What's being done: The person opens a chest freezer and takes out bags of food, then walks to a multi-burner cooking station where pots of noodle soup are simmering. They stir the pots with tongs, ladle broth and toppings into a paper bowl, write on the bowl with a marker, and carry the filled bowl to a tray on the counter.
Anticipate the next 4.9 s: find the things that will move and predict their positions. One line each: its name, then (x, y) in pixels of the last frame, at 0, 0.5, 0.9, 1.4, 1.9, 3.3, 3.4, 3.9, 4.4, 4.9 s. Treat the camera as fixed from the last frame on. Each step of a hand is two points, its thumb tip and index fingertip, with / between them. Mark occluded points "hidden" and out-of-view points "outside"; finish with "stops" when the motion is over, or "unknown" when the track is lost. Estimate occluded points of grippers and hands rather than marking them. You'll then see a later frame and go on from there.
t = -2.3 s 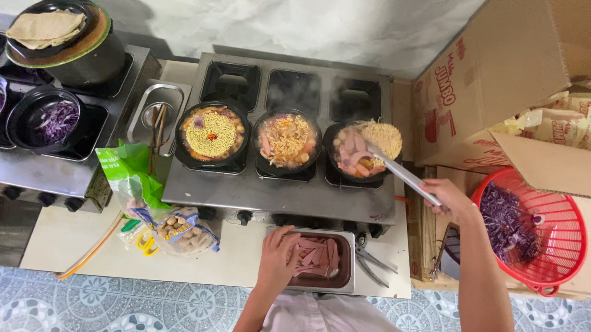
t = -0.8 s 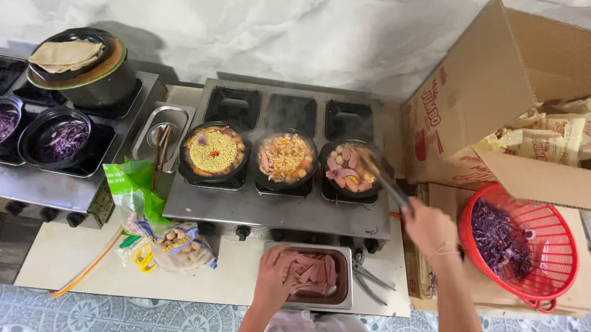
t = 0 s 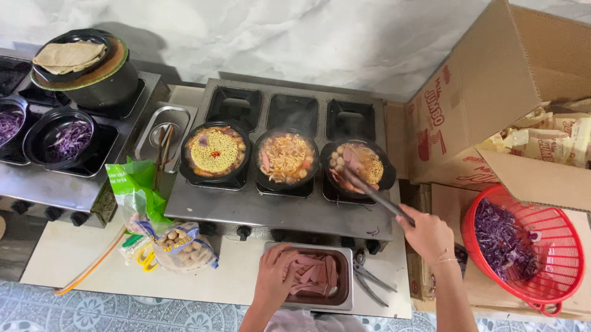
metal tongs: (377, 196) (374, 194) (368, 197) (333, 196) (314, 188) (257, 178) (261, 173) (242, 162) (256, 160) (268, 141)
round instant noodle block: (214, 151) (214, 151) (214, 151) (214, 151) (214, 151) (216, 155) (217, 154) (214, 146) (219, 146) (228, 133)
left hand: (293, 267)/(295, 255) (296, 267)/(296, 255) (305, 272)/(308, 260) (264, 272)/(265, 259) (207, 278)/(210, 267) (196, 270)/(199, 259) (197, 270)/(200, 258) (193, 268)/(195, 255) stops
right hand: (397, 218)/(399, 206) (394, 221)/(397, 208) (388, 220)/(390, 207) (354, 230)/(358, 218) (319, 217)/(328, 206) (290, 207)/(281, 191) (289, 199)/(284, 184) (265, 185)/(263, 169) (283, 182)/(280, 166) (282, 147)/(285, 140)

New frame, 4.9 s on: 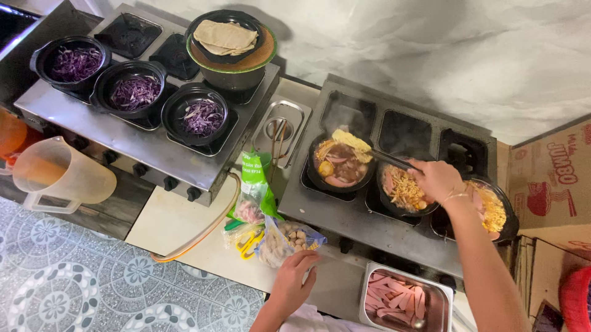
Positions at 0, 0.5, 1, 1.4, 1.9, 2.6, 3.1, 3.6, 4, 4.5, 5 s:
metal tongs: (392, 160) (394, 173) (384, 179) (395, 167) (364, 172) (366, 164) (363, 178) (358, 174) (347, 179) (357, 167) (358, 180)
round instant noodle block: (352, 143) (357, 147) (356, 152) (357, 160) (349, 154) (347, 159) (345, 159) (345, 159) (347, 161) (343, 158) (339, 163)
left hand: (314, 271)/(318, 259) (314, 270)/(317, 259) (317, 272)/(323, 260) (318, 273)/(322, 261) (317, 275)/(321, 264) (317, 277)/(321, 266) (327, 278)/(332, 267) (319, 270)/(321, 257) (314, 272)/(318, 262) (335, 292)/(340, 281) (331, 251)/(332, 245)
right hand: (410, 170)/(409, 163) (411, 177)/(406, 177) (405, 187)/(403, 193) (416, 183)/(421, 185) (379, 187)/(387, 191) (377, 180)/(384, 179) (376, 200)/(381, 198) (369, 195)/(374, 192) (363, 204)/(366, 194) (367, 188)/(371, 182) (369, 200)/(374, 199)

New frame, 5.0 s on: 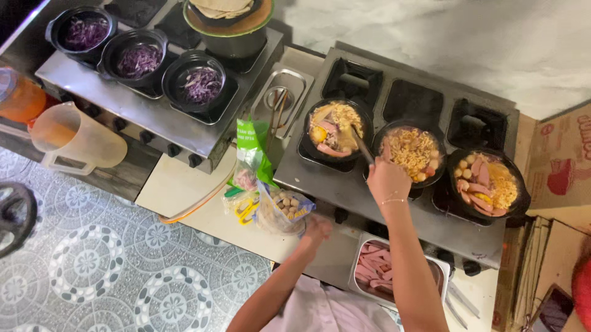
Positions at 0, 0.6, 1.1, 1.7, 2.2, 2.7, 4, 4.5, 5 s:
metal tongs: (362, 146) (386, 218) (400, 215) (381, 219) (368, 246) outside hidden hidden hidden
left hand: (332, 218)/(334, 212) (307, 201)/(310, 204) (309, 203)/(302, 203) (315, 218)/(300, 200) (322, 250)/(327, 241) (379, 296)/(384, 297) outside outside outside
right hand: (372, 167)/(379, 166) (395, 255)/(400, 242) (411, 256)/(419, 244) (397, 256)/(403, 241) (373, 284)/(384, 271) outside outside outside outside

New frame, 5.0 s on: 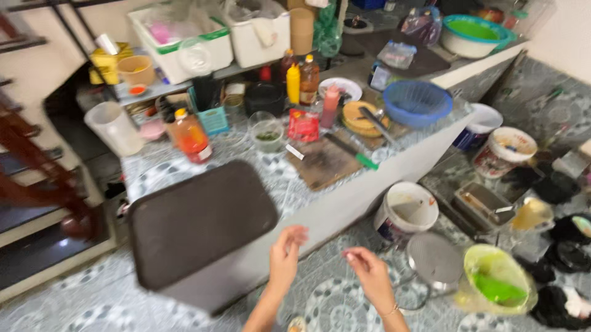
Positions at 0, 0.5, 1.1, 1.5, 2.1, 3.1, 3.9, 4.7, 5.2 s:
stack of brown paper bowls: (301, 30) (301, 30) (301, 30) (294, 31) (296, 36) (303, 37) (307, 114) (241, 186) (237, 185)
left hand: (296, 242)/(302, 232) (304, 129)/(307, 120) (306, 26)/(303, 24) (290, 17)/(280, 26) (293, 22)/(290, 36) (297, 32)/(286, 41) (297, 124)/(277, 125) (224, 192)/(217, 188) (214, 193)/(210, 187)
right hand: (351, 259)/(346, 258) (398, 107)/(396, 105) (314, 16)/(311, 19) (298, 16)/(297, 22) (302, 26)/(303, 30) (315, 38)/(313, 39) (340, 113)/(329, 101) (249, 169)/(237, 164) (245, 172)/(245, 167)

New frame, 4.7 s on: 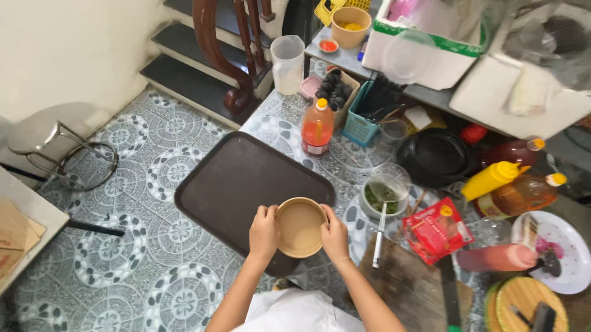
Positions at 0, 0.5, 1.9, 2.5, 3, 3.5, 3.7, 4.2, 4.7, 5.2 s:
stack of brown paper bowls: (299, 228) (302, 214) (289, 232) (276, 260) (271, 256) (287, 233) (287, 236) (268, 232) stops
brown paper bowl: hidden hidden hidden hidden hidden hidden hidden (304, 220) (264, 261) (228, 295)
left hand: (278, 217)/(278, 208) (281, 203)/(283, 195) (280, 215)/(278, 213) (287, 234)/(293, 233) (290, 234)/(295, 233) (274, 223)/(272, 221) (277, 223)/(278, 217) (273, 222)/(275, 199) (240, 266)/(236, 234) (198, 312)/(195, 288)
right hand: (327, 222)/(324, 205) (329, 213)/(334, 209) (319, 231)/(321, 228) (292, 242)/(289, 235) (297, 243)/(292, 237) (322, 234)/(325, 230) (319, 236)/(324, 229) (331, 218)/(334, 210) (287, 233)/(284, 229) (379, 229)/(383, 233)

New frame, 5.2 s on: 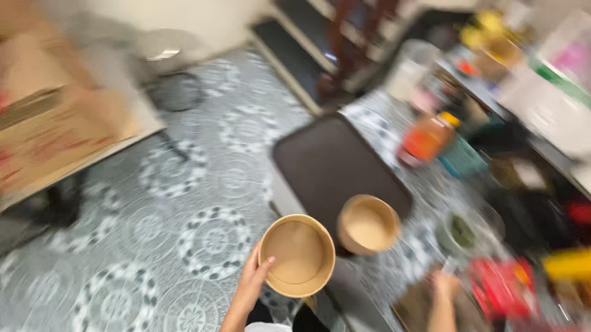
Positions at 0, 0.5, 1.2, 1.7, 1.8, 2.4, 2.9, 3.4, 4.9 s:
brown paper bowl: (296, 255) (78, 267) outside outside outside outside outside outside outside
left hand: (270, 257)/(268, 236) (37, 303)/(44, 289) outside outside outside outside outside outside outside
right hand: (440, 267)/(439, 273) (204, 160)/(209, 162) outside outside outside outside outside outside outside

